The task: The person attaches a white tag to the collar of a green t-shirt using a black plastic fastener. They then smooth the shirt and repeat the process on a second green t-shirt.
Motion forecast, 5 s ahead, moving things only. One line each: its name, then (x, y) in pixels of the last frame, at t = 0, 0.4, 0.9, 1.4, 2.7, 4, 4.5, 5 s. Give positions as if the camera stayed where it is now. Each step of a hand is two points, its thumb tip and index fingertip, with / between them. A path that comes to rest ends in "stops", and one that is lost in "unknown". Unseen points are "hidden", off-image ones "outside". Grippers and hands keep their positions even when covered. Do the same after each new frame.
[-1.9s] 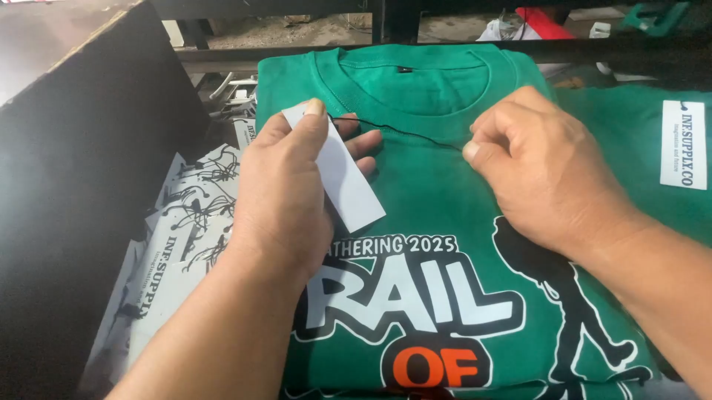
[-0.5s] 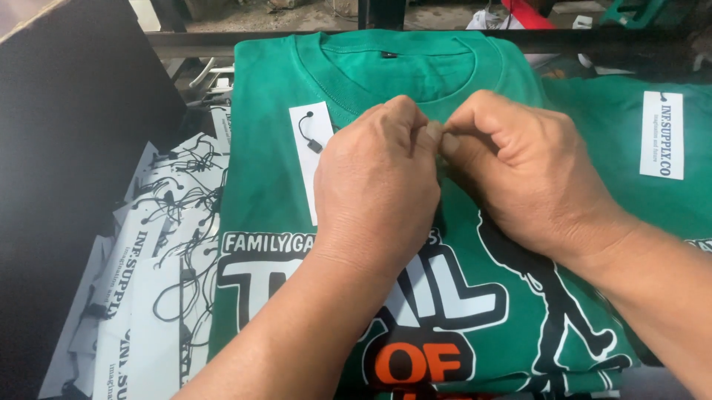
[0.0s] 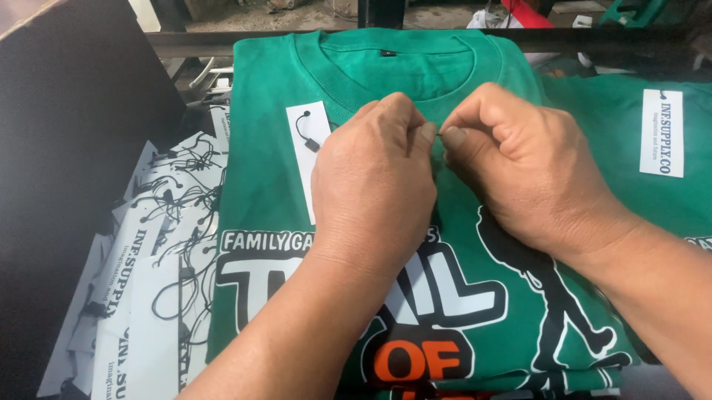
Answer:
white hang tag with black cord fastener: (310, 160) (308, 163) (306, 164) (305, 161) (335, 208) (327, 202) stops
left hand: (423, 127)/(414, 144) (419, 139)/(425, 141) (419, 140)/(423, 156) (423, 145)/(428, 150) (366, 45)/(365, 50) (374, 39)/(372, 54) (374, 39)/(371, 59) (374, 42)/(373, 53)
right hand: (449, 133)/(451, 145) (449, 130)/(454, 151) (447, 130)/(451, 153) (455, 125)/(459, 154) (407, 50)/(392, 32) (390, 51)/(382, 36) (395, 54)/(391, 44) (389, 42)/(393, 43)

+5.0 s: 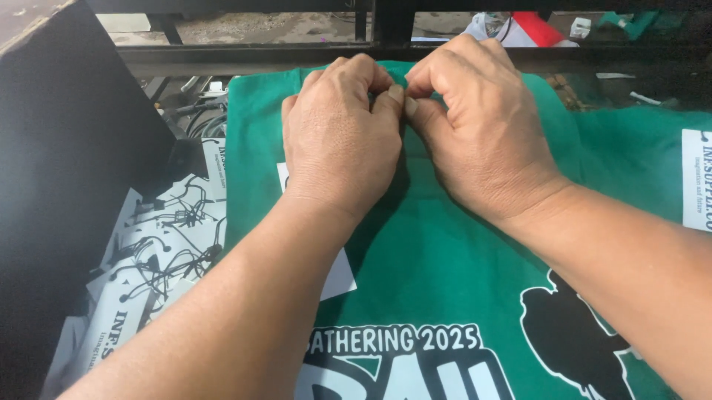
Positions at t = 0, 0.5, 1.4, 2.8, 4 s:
left hand: (392, 91)/(390, 102) (403, 101)/(396, 110) (405, 102)/(394, 115) (392, 87)/(386, 103) (367, 109)/(387, 108)
right hand: (413, 97)/(418, 99) (419, 91)/(422, 97) (421, 88)/(420, 98) (405, 93)/(411, 91) (433, 69)/(435, 85)

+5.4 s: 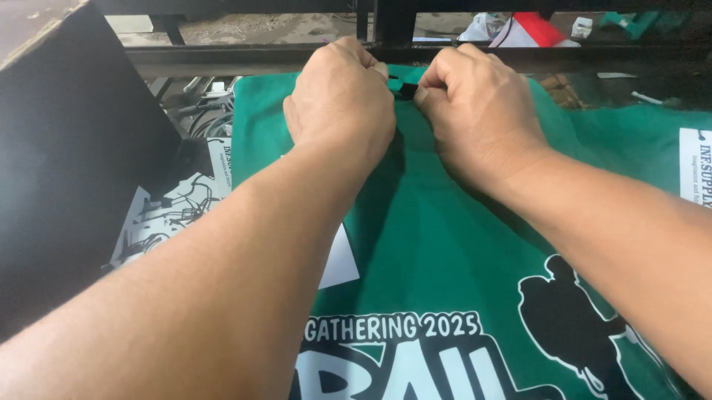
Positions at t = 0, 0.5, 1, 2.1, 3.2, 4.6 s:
white hang tag with black cord fastener: (339, 261) (332, 244) (344, 263) (345, 276) (345, 275) (338, 268)
left hand: (367, 78)/(377, 86) (375, 75)/(369, 82) (381, 77)/(384, 91) (371, 96)/(384, 95) (377, 80)/(378, 93) (388, 92)/(390, 109)

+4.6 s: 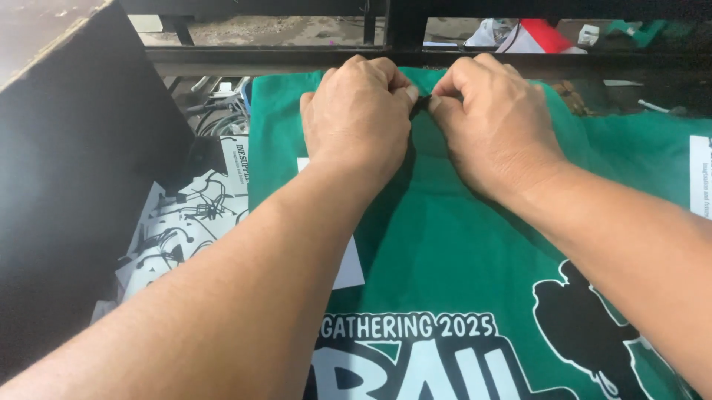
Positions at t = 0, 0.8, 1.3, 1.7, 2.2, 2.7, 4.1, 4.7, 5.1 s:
left hand: (403, 93)/(404, 110) (389, 92)/(396, 107) (396, 89)/(398, 106) (396, 90)/(399, 106) (397, 89)/(402, 103) (405, 92)/(405, 101) (396, 81)/(397, 96) (393, 92)/(399, 104) (405, 92)/(403, 103)

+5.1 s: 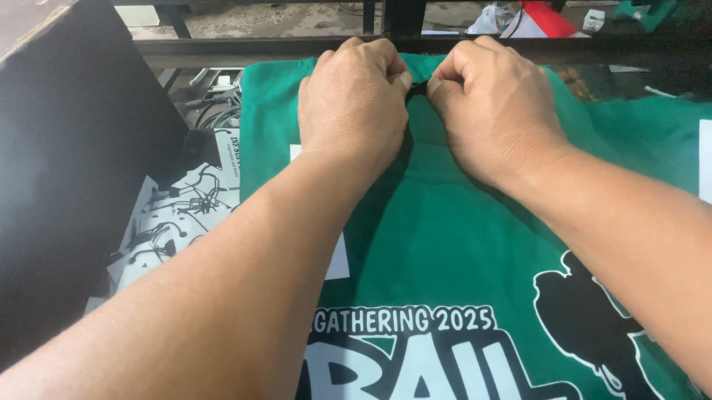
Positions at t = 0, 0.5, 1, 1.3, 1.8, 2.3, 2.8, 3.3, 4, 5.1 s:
left hand: (400, 79)/(398, 90) (397, 75)/(395, 85) (395, 71)/(390, 84) (389, 74)/(389, 84) (389, 71)/(388, 81) (409, 77)/(407, 87) (396, 64)/(394, 78) (387, 63)/(390, 72) (385, 66)/(388, 78) (402, 74)/(403, 89)
right hand: (437, 83)/(440, 96) (440, 81)/(443, 96) (442, 84)/(444, 103) (446, 87)/(448, 109) (427, 76)/(432, 86) (441, 63)/(437, 77) (432, 78)/(431, 91) (434, 78)/(433, 91) (432, 80)/(433, 90) (427, 82)/(431, 89)

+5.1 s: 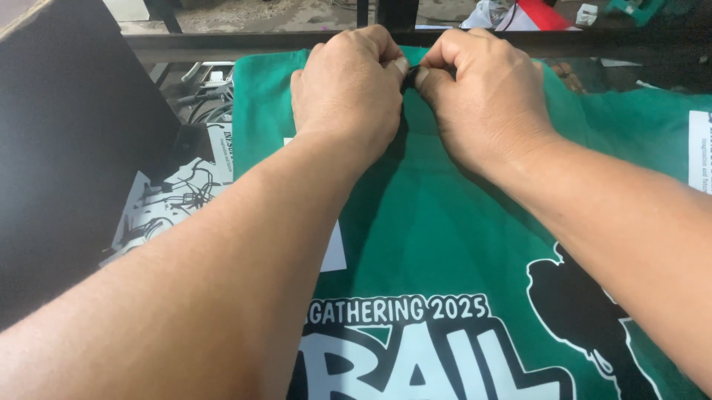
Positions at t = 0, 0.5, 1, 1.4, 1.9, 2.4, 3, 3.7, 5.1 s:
left hand: (395, 65)/(396, 81) (383, 56)/(384, 69) (383, 61)/(383, 78) (390, 64)/(389, 81) (381, 64)/(384, 81) (391, 67)/(389, 81) (392, 68)/(390, 81) (392, 67)/(388, 77) (386, 64)/(384, 74)

